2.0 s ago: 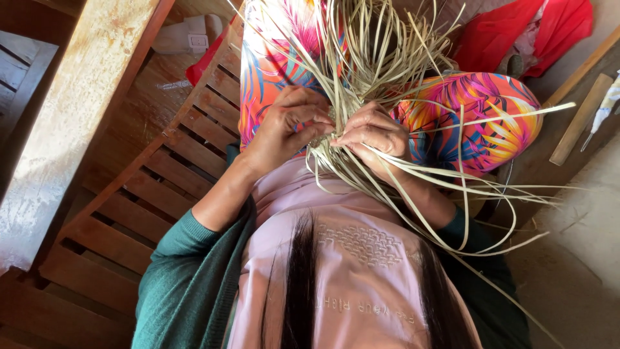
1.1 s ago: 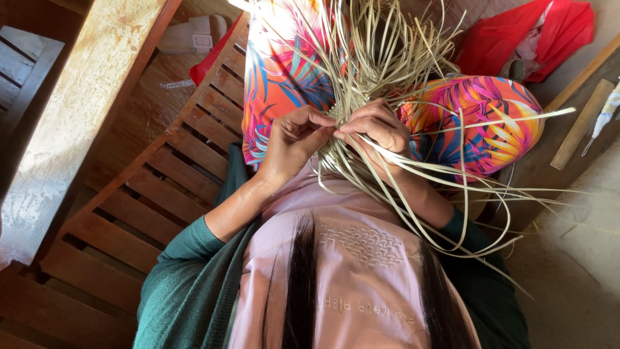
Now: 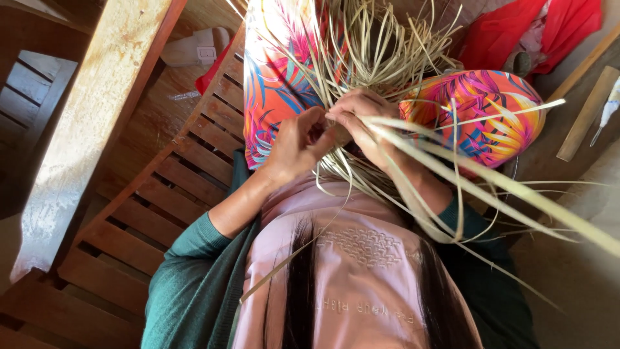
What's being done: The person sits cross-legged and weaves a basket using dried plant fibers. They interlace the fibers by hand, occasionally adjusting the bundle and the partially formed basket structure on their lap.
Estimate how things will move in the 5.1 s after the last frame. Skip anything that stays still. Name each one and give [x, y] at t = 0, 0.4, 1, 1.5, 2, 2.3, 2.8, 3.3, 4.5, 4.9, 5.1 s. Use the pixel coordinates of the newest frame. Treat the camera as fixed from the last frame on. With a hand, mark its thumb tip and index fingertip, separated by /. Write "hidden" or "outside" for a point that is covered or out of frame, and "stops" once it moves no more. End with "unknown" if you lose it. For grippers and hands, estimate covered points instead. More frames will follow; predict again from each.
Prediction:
partially woven plant-fiber basket: [349, 131] [348, 112] [381, 77] [359, 111] [343, 118] stops
left hand: [333, 132]/[327, 132] [320, 115]/[330, 123] [383, 87]/[377, 89] [334, 125]/[331, 114] [320, 112]/[323, 114] [329, 110]/[328, 110] [313, 100]/[313, 104] [335, 114]/[328, 119] [326, 103]/[326, 107] [327, 104]/[329, 106] [343, 113]/[338, 114]
right hand: [329, 111]/[331, 110] [332, 127]/[333, 125] [384, 97]/[386, 93] [333, 108]/[328, 113] [317, 108]/[331, 95] [326, 105]/[344, 97] [323, 102]/[326, 107] [333, 99]/[329, 99] [315, 88]/[324, 89] [335, 102]/[335, 99] [334, 90]/[334, 91]

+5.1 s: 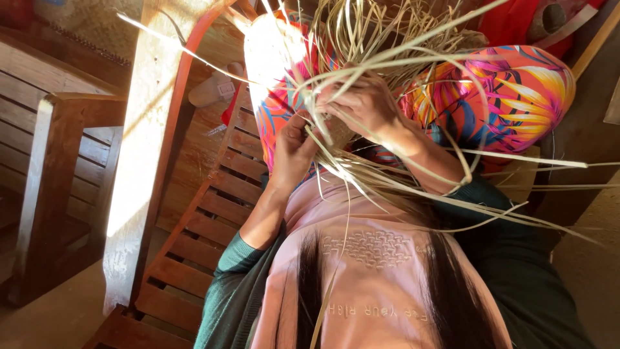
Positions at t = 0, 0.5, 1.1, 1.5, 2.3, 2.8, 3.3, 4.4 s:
partially woven plant-fiber basket: [337, 126] [337, 133] [342, 130] [341, 131] [342, 127] [336, 121] [339, 125] [343, 114]
left hand: [332, 126]/[328, 127] [324, 118]/[328, 123] [330, 123]/[332, 128] [328, 129]/[333, 131] [338, 132]/[335, 141] [325, 115]/[328, 113] [336, 125]/[341, 123] [332, 87]/[330, 90]
right hand: [322, 104]/[322, 104] [324, 116]/[321, 106] [322, 119]/[326, 111] [318, 113]/[323, 118] [322, 95]/[328, 98] [330, 148]/[326, 147] [324, 78]/[326, 87] outside

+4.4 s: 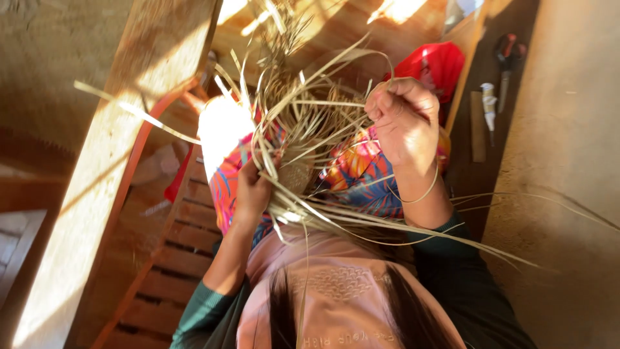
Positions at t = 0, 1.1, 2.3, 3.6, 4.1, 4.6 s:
left hand: [283, 156]/[281, 159] [268, 163]/[271, 158] [278, 158]/[276, 156] [182, 110]/[172, 107] [74, 81]/[106, 95] [235, 143]/[234, 157]
right hand: [381, 96]/[386, 93] [532, 73]/[519, 74] [308, 182]/[298, 169] [341, 164]/[334, 162] [422, 200]/[420, 198] [489, 304]/[471, 304]

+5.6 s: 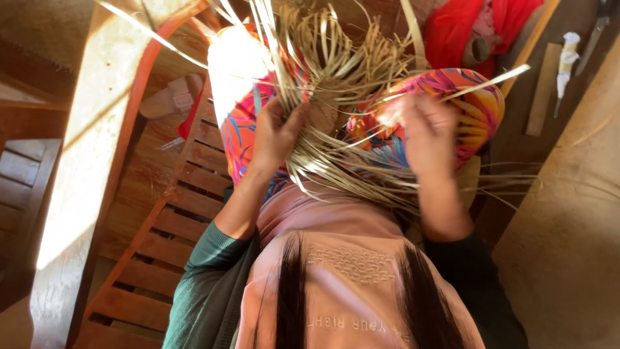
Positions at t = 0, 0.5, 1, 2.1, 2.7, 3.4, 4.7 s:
partially woven plant-fiber basket: [320, 118] [329, 123] [319, 108] [306, 117] [327, 127] [310, 133] [309, 131]
left hand: [309, 106]/[308, 107] [322, 116]/[318, 119] [317, 110]/[314, 116] [307, 108]/[301, 100] [335, 112]/[326, 108] [102, 18]/[47, 24] [298, 131]/[297, 131]
right hand: [403, 102]/[391, 106] [604, 16]/[599, 9] [318, 66]/[312, 65] [309, 101]/[305, 102] [338, 121]/[339, 120] [321, 109]/[320, 111] [319, 129]/[327, 132]

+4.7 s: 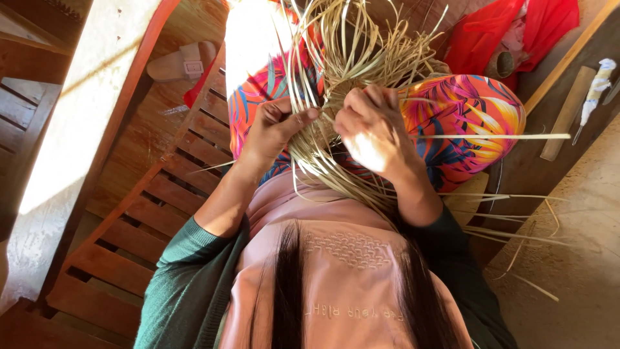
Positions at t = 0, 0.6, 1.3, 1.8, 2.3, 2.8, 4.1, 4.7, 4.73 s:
left hand: [316, 119]/[314, 119] [323, 112]/[294, 131] [320, 117]/[314, 124] [333, 125]/[326, 119] [338, 126]/[333, 124] [310, 108]/[299, 122] [316, 118]/[318, 104] [316, 124]/[315, 114] [316, 124]/[314, 113]
right hand: [337, 120]/[345, 125] outside [322, 126]/[321, 115] [335, 107]/[327, 99] [327, 101]/[331, 100] [337, 104]/[336, 72] [316, 113]/[327, 106] [335, 123]/[322, 122] [339, 112]/[328, 114]

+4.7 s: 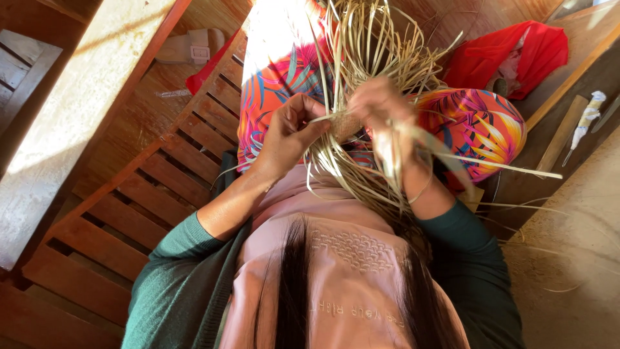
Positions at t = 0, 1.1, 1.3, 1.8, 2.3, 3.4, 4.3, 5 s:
partially woven plant-fiber basket: [345, 124] [346, 129] [346, 129] [345, 127] [353, 128] [337, 119] [332, 116] [330, 117]
left hand: [330, 126]/[329, 115] [323, 129]/[325, 128] [321, 128]/[325, 128] [324, 131]/[325, 133] [331, 135]/[333, 136] [321, 116]/[306, 97] [313, 113]/[315, 107] [312, 110]/[310, 117]
right hand: [359, 116]/[346, 117] [331, 139]/[326, 119] [327, 129]/[329, 126] [333, 150]/[331, 151] [338, 131]/[333, 132] [313, 131]/[316, 130] [311, 110]/[318, 109] [310, 129]/[311, 131]

